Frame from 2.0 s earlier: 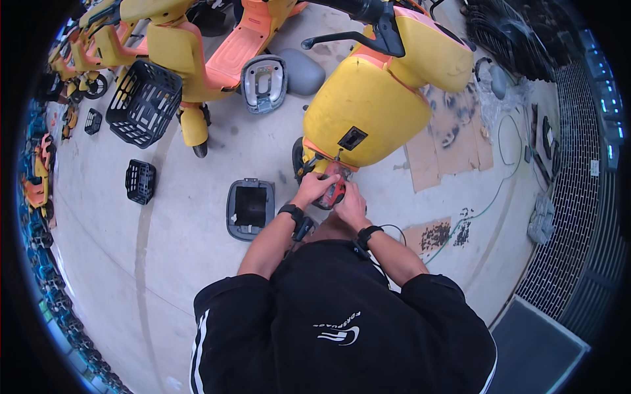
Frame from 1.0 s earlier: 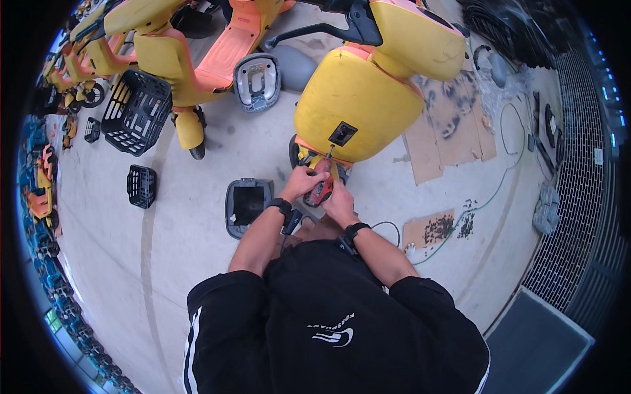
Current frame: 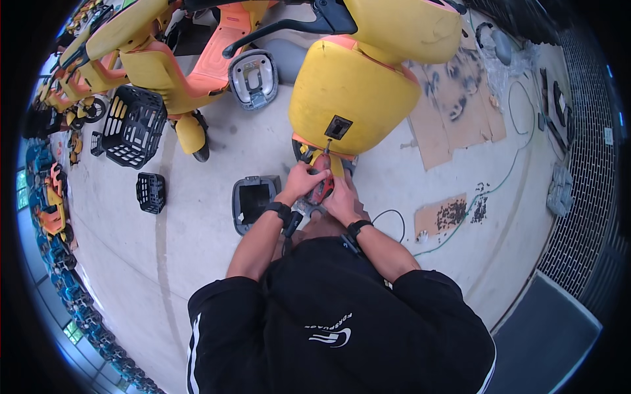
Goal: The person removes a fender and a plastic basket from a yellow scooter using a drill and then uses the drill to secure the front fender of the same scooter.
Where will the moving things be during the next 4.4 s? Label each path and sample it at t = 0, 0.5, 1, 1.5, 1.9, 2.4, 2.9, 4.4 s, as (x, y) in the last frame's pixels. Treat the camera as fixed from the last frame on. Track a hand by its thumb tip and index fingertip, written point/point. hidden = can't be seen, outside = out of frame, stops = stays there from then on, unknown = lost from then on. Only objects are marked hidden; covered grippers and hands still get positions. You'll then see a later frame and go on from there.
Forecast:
red cordless drill: (321, 180) (319, 178) (313, 184) (312, 185) (321, 192) (340, 220) (321, 209) (295, 183)
left hand: (331, 173)/(315, 173) (330, 173)/(313, 172) (323, 152)/(316, 166) (317, 139)/(318, 149) (322, 147)/(326, 154) (279, 188)/(283, 192) (285, 196)/(287, 195) (288, 180)/(288, 177)
right hand: (323, 189)/(332, 175) (315, 192)/(326, 175) (315, 194)/(322, 183) (321, 196)/(326, 186) (335, 201)/(336, 186) (346, 239)/(343, 225) (322, 224)/(327, 207) (288, 196)/(300, 191)

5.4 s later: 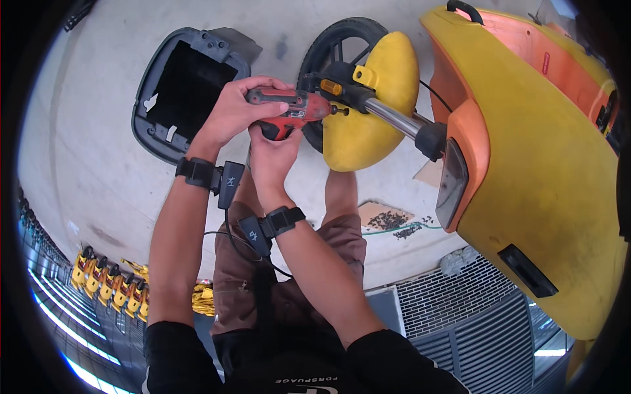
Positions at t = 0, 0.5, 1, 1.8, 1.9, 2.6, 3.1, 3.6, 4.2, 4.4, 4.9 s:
red cordless drill: (288, 108) (294, 101) (290, 104) (284, 124) (285, 124) (303, 149) (302, 159) (322, 172) (311, 172) (313, 151) (299, 114)
dark gray plastic bin: (190, 95) (190, 95) (190, 95) (192, 98) (193, 95) (252, 123) (266, 134) (265, 134) (265, 130) (274, 139) (268, 138)
left hand: (287, 109)/(287, 93) (291, 100)/(294, 85) (287, 100)/(291, 87) (157, 143)/(144, 151) (172, 144)/(173, 141) (251, 183)/(242, 171) (273, 193)/(266, 180) (265, 186)/(256, 172) (263, 190)/(267, 186) (286, 199)/(286, 192) (290, 193)/(278, 175)
right hand: (259, 123)/(285, 120) (259, 108)/(286, 111) (258, 111)/(282, 112) (258, 142)/(284, 132) (260, 143)/(286, 132) (282, 177)/(302, 155) (281, 186)/(294, 173) (308, 200)/(313, 185) (312, 199)/(320, 177) (307, 178)/(316, 165) (293, 140)/(303, 131)

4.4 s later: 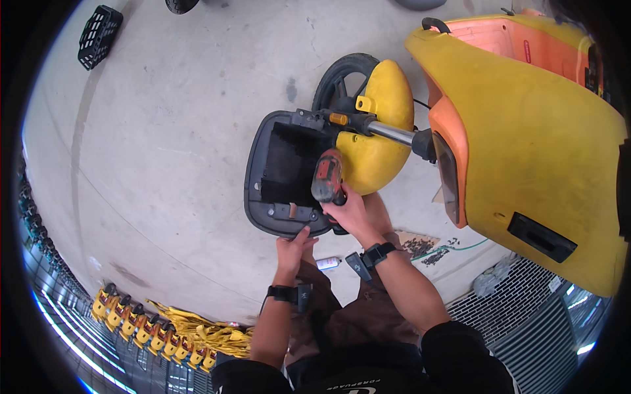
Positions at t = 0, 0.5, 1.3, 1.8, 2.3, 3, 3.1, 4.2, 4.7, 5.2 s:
red cordless drill: (328, 178) (311, 147) (303, 165) (303, 113) (315, 109) (306, 108) (307, 108) (309, 99) (288, 134) (344, 244)
dark gray plastic bin: (292, 172) (287, 173) (226, 156) (282, 70) (296, 57) (295, 60) (295, 59) (293, 53) (295, 60) (190, 122)
left hand: (308, 228)/(309, 222) (312, 222)/(299, 207) (216, 214)/(210, 200) (252, 109)/(253, 106) (260, 91)/(263, 87) (258, 96)/(261, 87) (257, 97)/(261, 88) (259, 87)/(263, 80) (262, 92)/(263, 85) (161, 186)/(170, 162)
right hand: (325, 204)/(332, 192) (309, 170)/(318, 163) (287, 197)/(302, 174) (277, 132)/(297, 129) (288, 124)/(312, 125) (281, 124)/(312, 120) (282, 123)/(312, 120) (284, 112)/(301, 117) (269, 158)/(290, 145) (333, 271)/(344, 256)

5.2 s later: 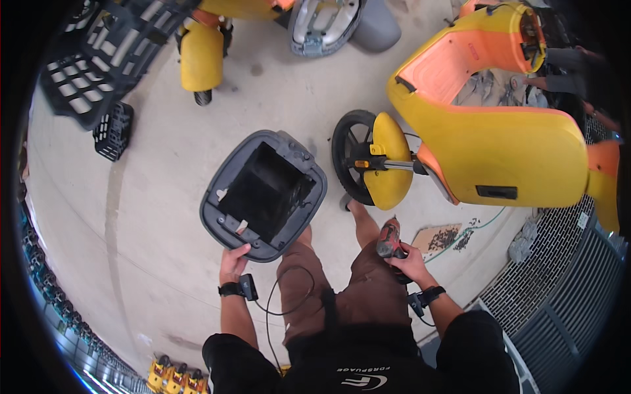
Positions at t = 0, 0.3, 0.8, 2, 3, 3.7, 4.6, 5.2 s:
red cordless drill: (390, 242) (425, 264) (446, 267) (466, 283) (430, 161) (435, 168) (438, 165) (389, 189)
dark gray plastic bin: (264, 194) (265, 181) (247, 285) (266, 257) (304, 245) (312, 256) stops
left hand: (253, 244)/(249, 226) (266, 229)/(262, 213) (246, 305)/(247, 302) (263, 286)/(260, 279) (304, 283)/(301, 275) (372, 244)/(365, 242) (358, 182)/(356, 171) (344, 175)/(343, 164)
right hand: (390, 261)/(393, 250) (423, 272)/(423, 271) (445, 264)/(440, 266) (469, 282)/(462, 280) (432, 172)/(436, 166) (434, 172)/(433, 171) (439, 176)/(439, 169) (401, 191)/(396, 179)

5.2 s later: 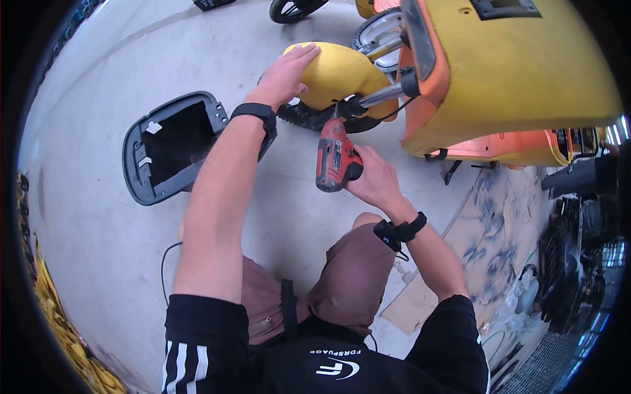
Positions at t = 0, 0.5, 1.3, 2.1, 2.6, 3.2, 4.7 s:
red cordless drill: (335, 157) (328, 150) (331, 153) (326, 151) (319, 155) (331, 190) (361, 163)
left hand: (305, 86)/(320, 50) (308, 85)/(321, 48) (308, 86)/(322, 47) (305, 83)/(318, 46) (304, 77)/(317, 45) (312, 123)/(329, 126) (332, 172)/(340, 178)
right hand: (349, 179)/(356, 149) (340, 171)/(348, 143) (343, 172)/(351, 145) (336, 170)/(345, 147) (324, 171)/(334, 151) (342, 194)/(344, 171) (373, 173)/(377, 155)

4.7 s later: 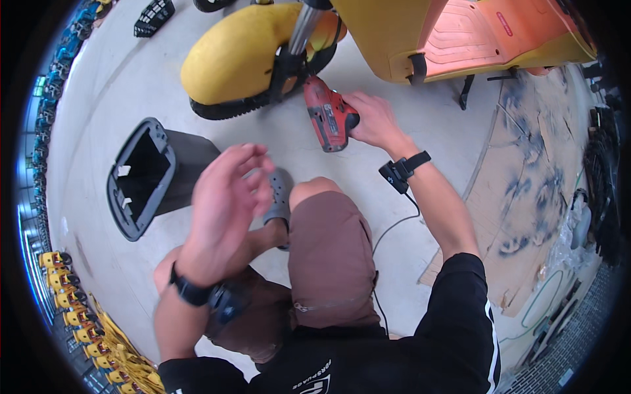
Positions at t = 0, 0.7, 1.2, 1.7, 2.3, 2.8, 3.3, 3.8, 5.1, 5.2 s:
red cordless drill: (328, 115) (347, 144) (377, 187) (383, 192) (367, 199) (283, 202) (289, 215) (169, 135) (91, 126) (94, 140)
dark gray plastic bin: (148, 177) (148, 177) (148, 177) (148, 177) (152, 185) (144, 329) (91, 269) (118, 79) (164, 72) (164, 72)
left hand: (244, 152)/(263, 153) (298, 96)/(314, 85) (285, 156)/(291, 158) (148, 243)/(159, 233) (135, 215)/(143, 211) (151, 352)/(154, 347) (89, 295)/(95, 293) (94, 118)/(104, 112) (83, 128)/(91, 133) (76, 145)/(84, 149)
right hand: (348, 121)/(345, 98) (370, 144)/(363, 126) (389, 206)/(390, 182) (393, 209)/(395, 187) (373, 218)/(393, 209) (286, 244)/(348, 252) (270, 248)/(318, 259) (124, 156)/(175, 195) (259, 54)/(260, 63) (313, 63)/(317, 70)

